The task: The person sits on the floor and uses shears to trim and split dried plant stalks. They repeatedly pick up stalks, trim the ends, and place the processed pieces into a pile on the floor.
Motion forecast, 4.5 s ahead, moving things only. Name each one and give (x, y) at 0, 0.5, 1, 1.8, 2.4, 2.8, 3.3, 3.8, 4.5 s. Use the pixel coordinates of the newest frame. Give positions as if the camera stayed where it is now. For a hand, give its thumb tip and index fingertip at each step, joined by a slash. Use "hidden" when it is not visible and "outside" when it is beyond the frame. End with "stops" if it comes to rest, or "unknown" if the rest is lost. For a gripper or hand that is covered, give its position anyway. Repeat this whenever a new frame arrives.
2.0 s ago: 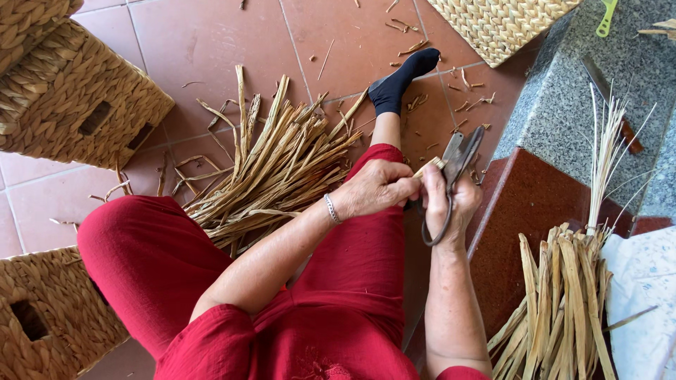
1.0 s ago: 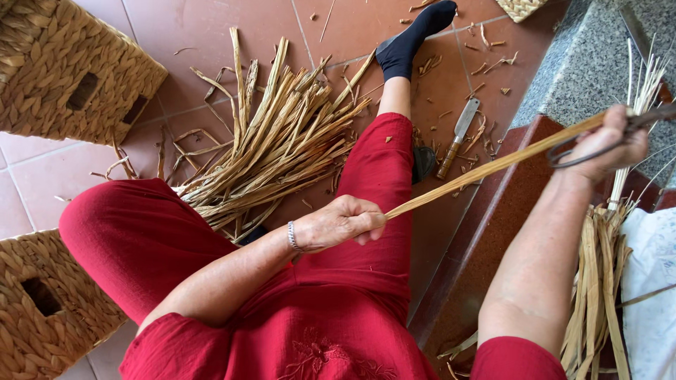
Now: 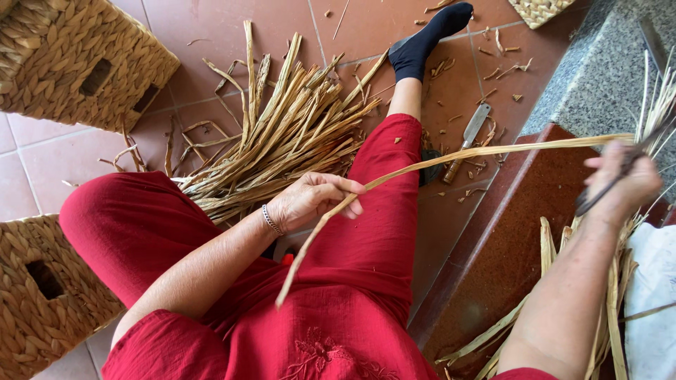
metal shears with loop handles: (627, 164) (453, 185) (411, 184) (434, 176) (419, 187) (410, 191) (395, 206) (392, 206) (397, 201)
long dried plant stalk: (444, 158) (363, 207) (350, 229) (358, 220) (350, 242) (336, 231) (315, 234) (312, 240) (322, 233)
left hand: (339, 195)/(359, 193) (374, 182)/(374, 178) (376, 171)/(382, 167) (375, 175)/(375, 169) (360, 158)/(356, 131) (383, 178)/(383, 169) (373, 166)/(378, 164) (374, 168)/(377, 166) (370, 167)/(378, 154)
right hand: (620, 140)/(614, 141) (424, 189)/(426, 182) (391, 178)/(389, 169) (425, 160)/(415, 154) (392, 184)/(394, 183) (386, 187)/(384, 184) (379, 195)/(385, 169) (384, 192)/(380, 192) (373, 196)/(372, 193)

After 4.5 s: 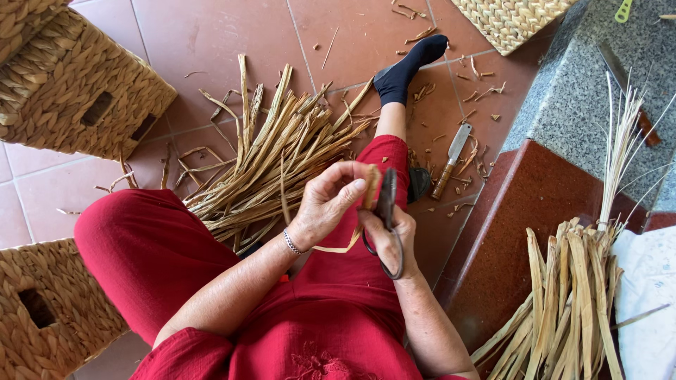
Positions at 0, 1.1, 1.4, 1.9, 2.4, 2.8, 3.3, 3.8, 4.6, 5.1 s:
metal shears with loop handles: (386, 216) (451, 209) (528, 199) (674, 199) (650, 233) (636, 253) (623, 272) (621, 257) (401, 175) (428, 185)
long dried plant stalk: (317, 248) (315, 236) (444, 215) (496, 223) outside outside hidden hidden hidden hidden
long dried plant stalk: hidden hidden hidden hidden hidden hidden hidden hidden (327, 169) (350, 208)
left hand: (359, 185)/(366, 174) (400, 208)/(400, 208) (432, 223)/(425, 241) (402, 259)/(398, 265) (324, 216)/(324, 198) (337, 214)/(336, 203) (330, 203)/(328, 195) (312, 176)/(313, 172) (307, 188)/(307, 176) (334, 224)/(339, 208)
right hand: (363, 212)/(362, 210) (429, 195)/(420, 195) (514, 176)/(509, 187) (667, 172)/(662, 176) unknown

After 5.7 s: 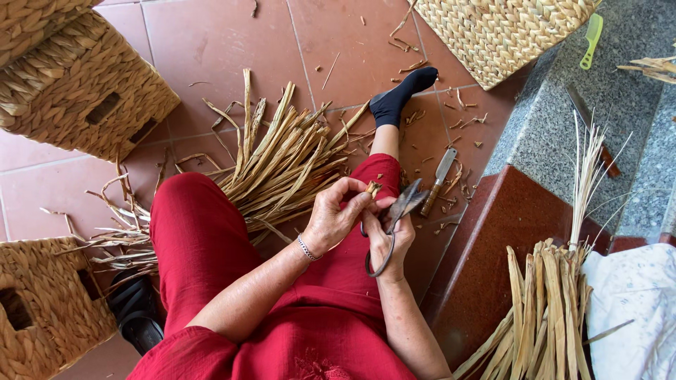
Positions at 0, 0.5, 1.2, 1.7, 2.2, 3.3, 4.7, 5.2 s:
metal shears with loop handles: (392, 222) (367, 229) (371, 231) (371, 234) (374, 238) (403, 231) hidden (536, 223)
long dried plant stalk: (317, 230) (306, 226) (309, 230) (312, 230) (318, 233) (337, 243) (446, 266) (431, 225)
left hand: (367, 195)/(367, 191) (350, 188)/(355, 184) (356, 198)/(359, 197) (358, 201)/(360, 203) (362, 210)/(364, 214) (380, 227)/(376, 234) (331, 270)/(326, 285) (319, 246)/(334, 243)
right hand: (366, 210)/(375, 203) (358, 214)/(354, 203) (363, 221)/(359, 213) (369, 227)/(359, 226) (375, 231)/(358, 228) (394, 216)/(389, 226) (555, 221)/(568, 223) (522, 209)/(548, 203)

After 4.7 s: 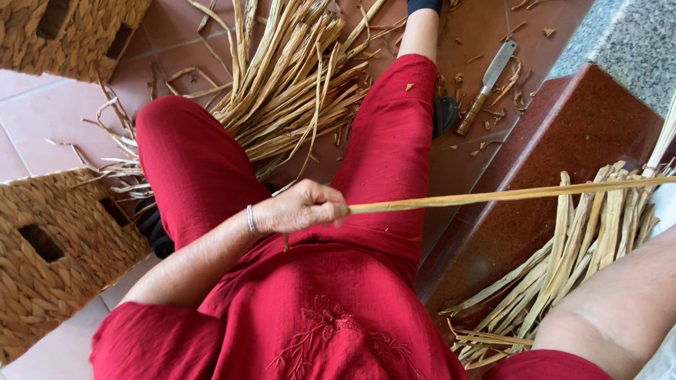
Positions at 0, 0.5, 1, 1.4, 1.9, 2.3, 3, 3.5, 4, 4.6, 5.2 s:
metal shears with loop handles: hidden (622, 141) (425, 197) (405, 198) (391, 173) (400, 138) (436, 117) (616, 141) outside (581, 291) (466, 184)
long dried plant stalk: (486, 197) (473, 148) (368, 127) (367, 120) (367, 129) (372, 141) (412, 124) (610, 94) outside hidden hidden
thin dried plant stalk: hidden hidden hidden hidden hidden hidden hidden hidden (305, 125) (304, 112) (340, 130)
left hand: (342, 208)/(337, 222) (327, 179)/(345, 175) (336, 165)/(342, 168) (345, 170)/(350, 172) (335, 194)/(338, 155) (338, 191)/(348, 171) (344, 205)/(344, 219) (326, 137)/(325, 121) (313, 140)/(315, 120) (308, 123)/(310, 116) (333, 141)/(337, 123)
right hand: (651, 135)/(668, 139) (606, 121)/(651, 111) (411, 198)/(398, 161) (392, 189)/(387, 179) (383, 155)/(366, 159) (388, 122)/(374, 127) (430, 95)/(432, 100) (611, 119)/(608, 111) outside outside (459, 174)/(451, 164)

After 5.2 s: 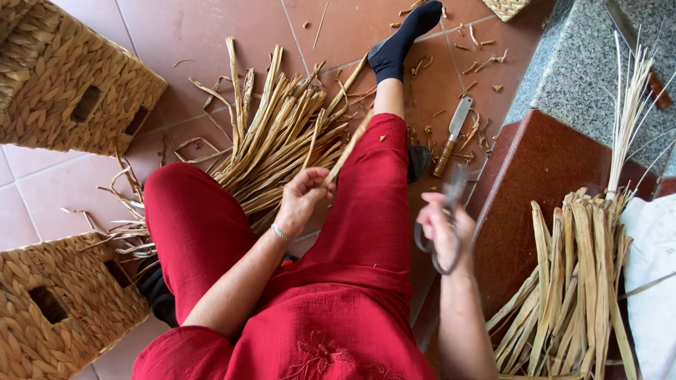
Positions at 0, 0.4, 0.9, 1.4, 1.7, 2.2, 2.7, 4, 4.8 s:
metal shears with loop handles: (446, 216) (407, 194) (428, 180) (400, 194) (429, 176) (513, 160) (484, 175) (432, 215) (614, 263)
thin dried plant stalk: (330, 179) (337, 204) (355, 200) (341, 207) (370, 203) (412, 189) (360, 194) (356, 215) hidden
left hand: (324, 189)/(326, 173) (327, 214)/(334, 201) (345, 207)/(354, 197) (373, 194)/(374, 191) (377, 198)/(379, 212) (351, 213)/(356, 221) (340, 194)/(358, 193) (338, 220)/(343, 228) (313, 195)/(319, 189)
right hand: (438, 207)/(430, 200) (397, 181)/(388, 171) (417, 165)/(409, 162) (385, 181)/(378, 185) (414, 160)/(407, 170) (507, 141)/(500, 147) (476, 154)/(476, 153) (424, 188)/(418, 200) (583, 246)/(595, 241)

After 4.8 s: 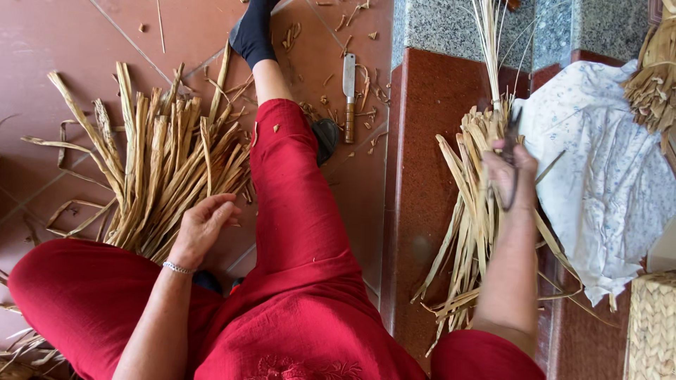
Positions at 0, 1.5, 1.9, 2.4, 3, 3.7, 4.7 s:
metal shears with loop handles: (507, 158) (318, 145) (310, 148) (289, 173) (275, 202) (280, 206) (281, 204)
flat dried plant stalk: hidden (252, 166) (267, 199) (247, 224) (233, 231) (239, 236) (238, 237)
left hand: (231, 205)/(236, 195) (260, 190)/(255, 171) (278, 211)/(269, 191) (254, 175)/(258, 172) (240, 177)/(249, 177) (244, 177)/(252, 179) (255, 183)/(260, 188)
right hand: (481, 153)/(489, 145) (301, 139)/(299, 133) (288, 146)/(289, 147) (268, 176)/(264, 165) (255, 200)/(255, 183) (262, 203)/(264, 193) (270, 201)/(268, 193)

